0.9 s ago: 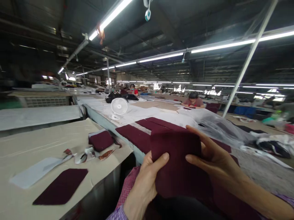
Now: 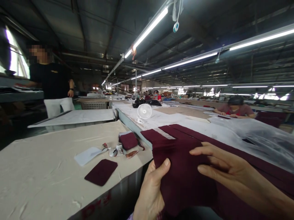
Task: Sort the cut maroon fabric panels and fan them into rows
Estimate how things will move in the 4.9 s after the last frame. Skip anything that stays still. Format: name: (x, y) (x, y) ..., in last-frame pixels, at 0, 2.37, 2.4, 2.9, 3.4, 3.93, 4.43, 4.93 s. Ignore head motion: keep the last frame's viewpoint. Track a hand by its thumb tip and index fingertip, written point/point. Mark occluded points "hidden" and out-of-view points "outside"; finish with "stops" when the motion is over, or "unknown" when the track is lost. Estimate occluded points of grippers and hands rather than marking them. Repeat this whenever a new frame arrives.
stack of maroon fabric panels: (183, 174) (187, 179) (187, 179) (186, 176) (184, 175) (182, 175) (184, 175) (185, 175)
left hand: (171, 159)/(171, 150) (159, 152)/(174, 146) (159, 152)/(174, 146) (153, 151)/(174, 148) (172, 159)/(171, 153) (170, 163)/(172, 157) (175, 167)/(174, 156) (177, 167)/(175, 156)
right hand: (193, 164)/(188, 153) (184, 158)/(192, 167) (184, 156)/(191, 167) unknown

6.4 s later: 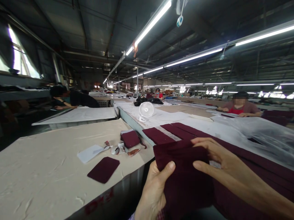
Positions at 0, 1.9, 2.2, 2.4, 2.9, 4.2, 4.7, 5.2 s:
stack of maroon fabric panels: (185, 176) (177, 170) (183, 173) (185, 174) (187, 177) (186, 175) (191, 185) (187, 182)
left hand: (176, 162)/(175, 158) (167, 155)/(165, 152) (174, 159)/(174, 156) (178, 162)/(174, 155) (152, 148)/(166, 142) (173, 162)/(173, 155) (186, 173)/(189, 164) (182, 170)/(186, 165)
right hand: (191, 159)/(188, 151) (191, 182)/(190, 184) (187, 169)/(200, 174) (187, 166)/(205, 176) (189, 166)/(197, 177) (188, 162)/(184, 158) (186, 160)/(179, 158) (187, 168)/(189, 165)

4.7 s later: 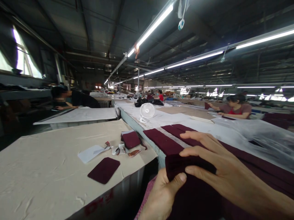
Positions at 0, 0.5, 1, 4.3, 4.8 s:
stack of maroon fabric panels: (193, 186) (189, 183) (186, 177) (191, 177) (191, 175)
left hand: (188, 174)/(190, 165) (183, 171)/(187, 167) (174, 163)/(174, 157) (152, 148)/(169, 145) (180, 167)/(171, 148)
right hand: (188, 162)/(181, 159) (189, 169)/(191, 167) (191, 174)/(189, 175) (194, 167)/(192, 167) (189, 162)/(189, 164)

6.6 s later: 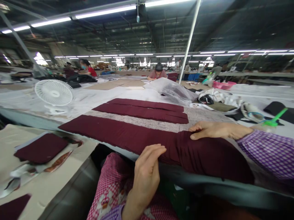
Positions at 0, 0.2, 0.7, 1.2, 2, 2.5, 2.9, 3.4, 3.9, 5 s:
stack of maroon fabric panels: (195, 153) (196, 152) (192, 151) (191, 151) (188, 151) (189, 151) (190, 152) (191, 152) (191, 152) (196, 152)
left hand: (156, 154)/(169, 151) (159, 156)/(173, 152) (162, 159)/(176, 157) (165, 161)/(178, 157) (188, 167)/(188, 153) (193, 174)/(190, 155) (192, 172)/(190, 155) (191, 173)/(189, 155) (192, 173)/(190, 155) (169, 157)/(176, 145)
right hand: (189, 139)/(189, 142) (187, 138)/(189, 141) (185, 138)/(190, 141) (186, 137)/(181, 134) (182, 141)/(179, 137) (181, 141)/(179, 137) (184, 141)/(184, 139) (185, 139)/(189, 143) (192, 140)/(183, 129) (203, 144)/(197, 140)

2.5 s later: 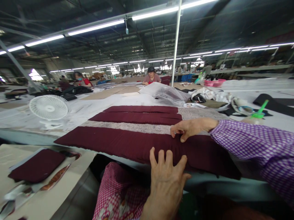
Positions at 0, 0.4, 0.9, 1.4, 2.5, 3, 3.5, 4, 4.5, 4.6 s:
stack of maroon fabric panels: (185, 152) (185, 152) (185, 152) (186, 152) (190, 152) (194, 153) (195, 153) (197, 154) stops
left hand: (190, 174)/(185, 155) (189, 173)/(185, 155) (188, 173)/(185, 155) (188, 173)/(185, 155) (165, 159)/(170, 147) (180, 167)/(190, 160) (181, 168)/(191, 162) (177, 165)/(186, 154) (173, 166)/(187, 158) (175, 166)/(189, 161)
right hand: (176, 142)/(174, 138) (179, 142)/(179, 140) (179, 140)/(184, 144) (185, 140)/(177, 130) (197, 143)/(191, 140) (196, 143)/(192, 138) (206, 138)/(205, 136) (208, 138)/(205, 136) (211, 140)/(207, 136) (212, 140)/(208, 136)

